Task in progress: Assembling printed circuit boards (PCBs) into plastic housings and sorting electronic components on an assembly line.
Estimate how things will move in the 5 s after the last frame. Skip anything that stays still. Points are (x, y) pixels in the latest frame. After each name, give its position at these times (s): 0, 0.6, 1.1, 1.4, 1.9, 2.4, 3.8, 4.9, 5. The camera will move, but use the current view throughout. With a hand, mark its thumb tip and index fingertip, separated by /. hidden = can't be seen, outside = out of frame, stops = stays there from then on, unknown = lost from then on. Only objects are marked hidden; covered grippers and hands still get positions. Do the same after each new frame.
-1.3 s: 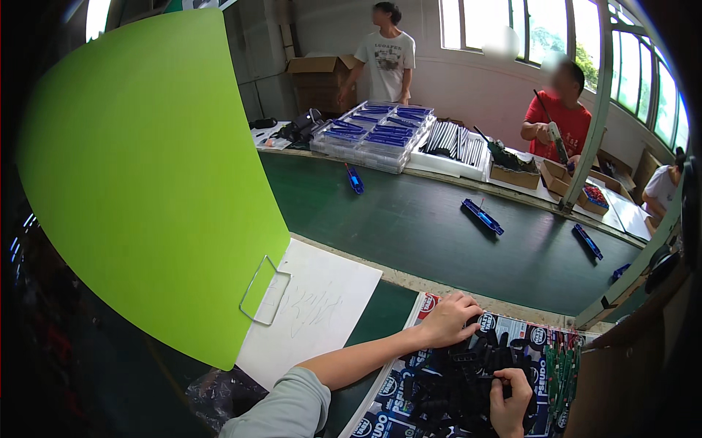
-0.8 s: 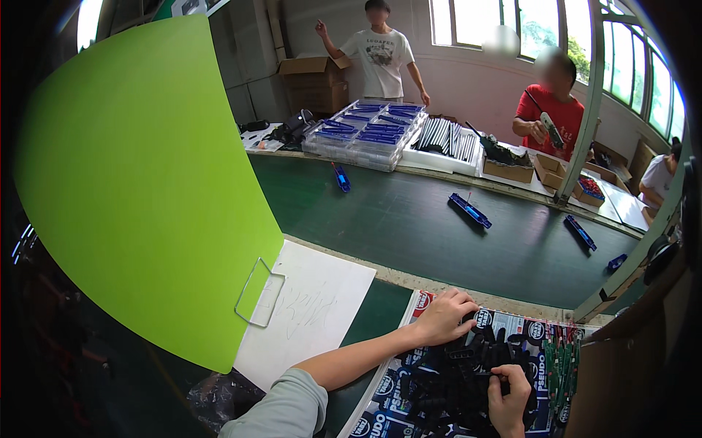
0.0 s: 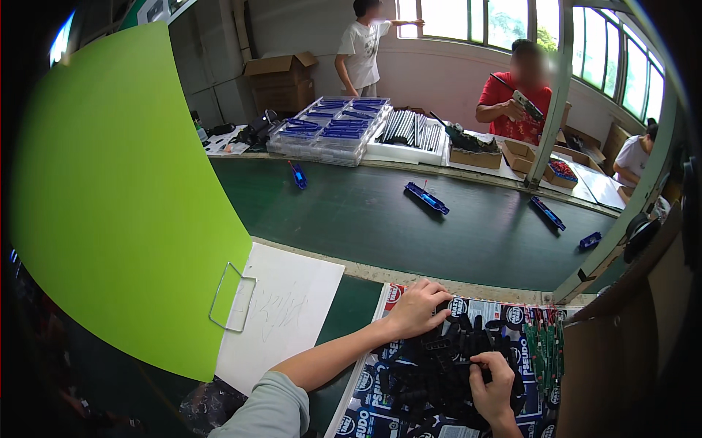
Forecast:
blue plastic housing: (590, 241) (590, 241) (590, 241) (590, 241) (590, 241) (590, 241) (557, 252) (529, 353) (531, 352)
right hand: (475, 367)/(476, 361) (471, 368)/(473, 361) (469, 370)/(471, 362) (469, 368)/(471, 361) (467, 365)/(468, 359) (463, 365)/(465, 359) (464, 366)/(466, 360) (504, 348)/(525, 338) (503, 348)/(529, 334)

